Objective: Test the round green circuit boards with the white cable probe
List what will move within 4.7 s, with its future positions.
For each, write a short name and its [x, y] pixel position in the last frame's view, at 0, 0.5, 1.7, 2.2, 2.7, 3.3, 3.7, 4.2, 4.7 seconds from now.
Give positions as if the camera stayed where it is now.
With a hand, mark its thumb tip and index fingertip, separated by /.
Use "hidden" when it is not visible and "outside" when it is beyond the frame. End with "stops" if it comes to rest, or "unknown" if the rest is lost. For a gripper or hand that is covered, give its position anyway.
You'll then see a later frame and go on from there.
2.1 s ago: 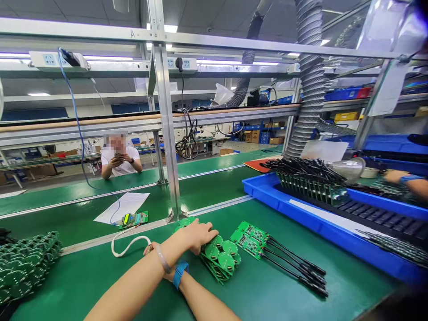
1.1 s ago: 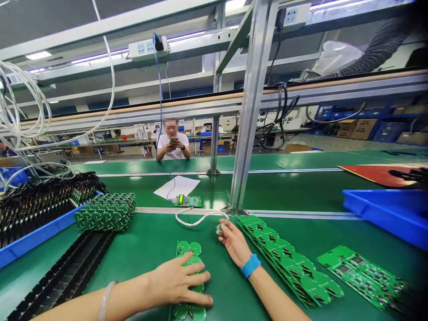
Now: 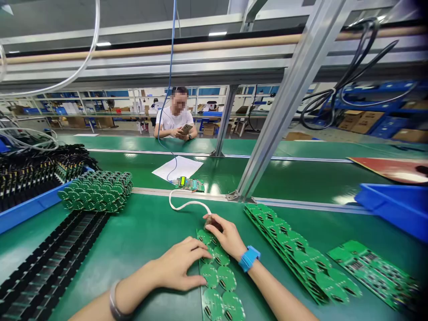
white cable probe: [210, 219] [209, 220] [208, 220] [208, 220] [208, 219] [209, 220] [211, 229] stops
left hand: [206, 286]/[213, 258] [206, 282]/[205, 240] [205, 281]/[202, 236] unknown
right hand: [206, 225]/[203, 220] [206, 225]/[201, 219] [206, 224]/[201, 219] [207, 224]/[202, 220] [207, 224]/[202, 220] [208, 224]/[204, 220] [207, 236]/[207, 234] stops

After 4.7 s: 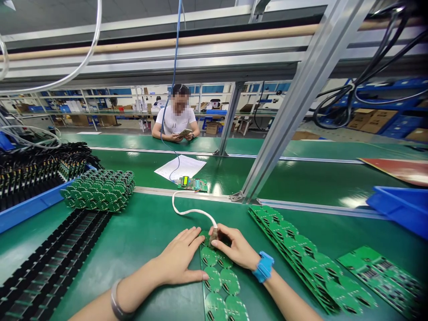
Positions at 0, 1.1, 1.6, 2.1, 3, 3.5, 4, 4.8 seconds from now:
panel of round green circuit boards: [219, 271] [219, 271] [219, 271] [219, 271] [215, 265] [215, 266] [211, 263] [212, 264]
white cable probe: [215, 233] [213, 232] [213, 232] [212, 234] [209, 230] [213, 231] [210, 238] [208, 240]
left hand: [209, 282]/[206, 238] [209, 282]/[205, 238] [210, 284]/[206, 238] [209, 284]/[204, 238] [202, 269]/[203, 235] [209, 277]/[201, 233] [202, 268]/[199, 228] [207, 282]/[199, 229]
right hand: [210, 240]/[211, 239] [210, 240]/[211, 241] [209, 240]/[211, 241] [209, 240]/[210, 242] [206, 236]/[204, 232] [208, 237]/[208, 236] [205, 246]/[207, 245] [203, 248]/[208, 250]

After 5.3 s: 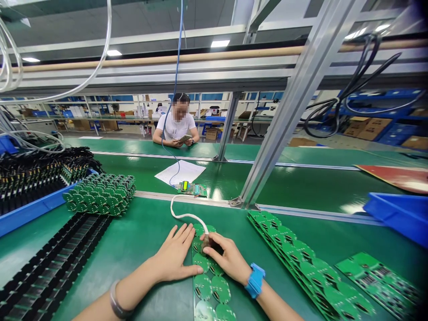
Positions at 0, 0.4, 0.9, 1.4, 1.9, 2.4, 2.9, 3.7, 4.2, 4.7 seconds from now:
white cable probe: [206, 240] [206, 239] [206, 239] [206, 239] [206, 239] [211, 244] [209, 253] [207, 258] [206, 249] [206, 250]
left hand: [204, 272]/[198, 230] [204, 275]/[200, 234] [203, 276]/[205, 236] unknown
right hand: [203, 246]/[200, 242] [203, 247]/[201, 244] [204, 247]/[202, 246] [203, 246]/[202, 246] [202, 246]/[202, 246] [205, 253]/[206, 250] [204, 265]/[206, 264] [201, 268]/[207, 269] [201, 256]/[199, 253] [202, 256]/[198, 250]

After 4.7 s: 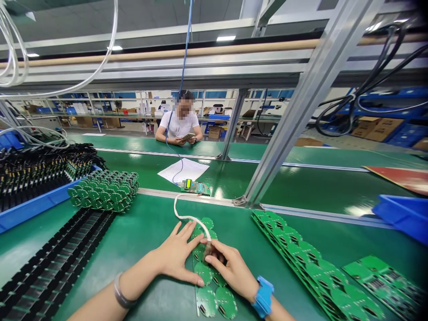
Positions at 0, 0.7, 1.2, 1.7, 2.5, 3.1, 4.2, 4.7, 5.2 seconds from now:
white cable probe: [209, 248] [208, 247] [208, 247] [208, 247] [212, 268] stops
right hand: [206, 254]/[201, 248] [206, 254]/[202, 248] [205, 254]/[202, 249] [205, 254]/[204, 252] [206, 279]/[211, 280] stops

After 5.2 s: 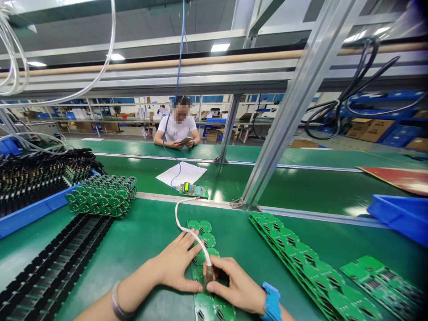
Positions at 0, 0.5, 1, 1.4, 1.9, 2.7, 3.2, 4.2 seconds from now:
panel of round green circuit boards: [208, 267] [208, 267] [218, 284] stops
white cable probe: [209, 272] [209, 272] [231, 229] stops
left hand: [200, 295]/[207, 243] [201, 295]/[208, 244] outside/[222, 272] outside/[222, 272] outside/[222, 272] outside/[226, 273] unknown
right hand: [206, 286]/[209, 283] [204, 283]/[209, 283] [227, 234]/[225, 228] [226, 234]/[224, 229] [224, 235]/[223, 233] stops

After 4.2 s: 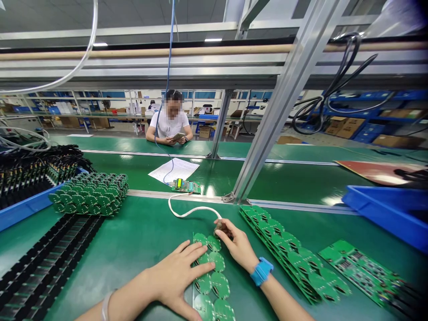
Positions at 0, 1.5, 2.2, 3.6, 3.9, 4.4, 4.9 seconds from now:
panel of round green circuit boards: [211, 276] hidden [206, 268] stops

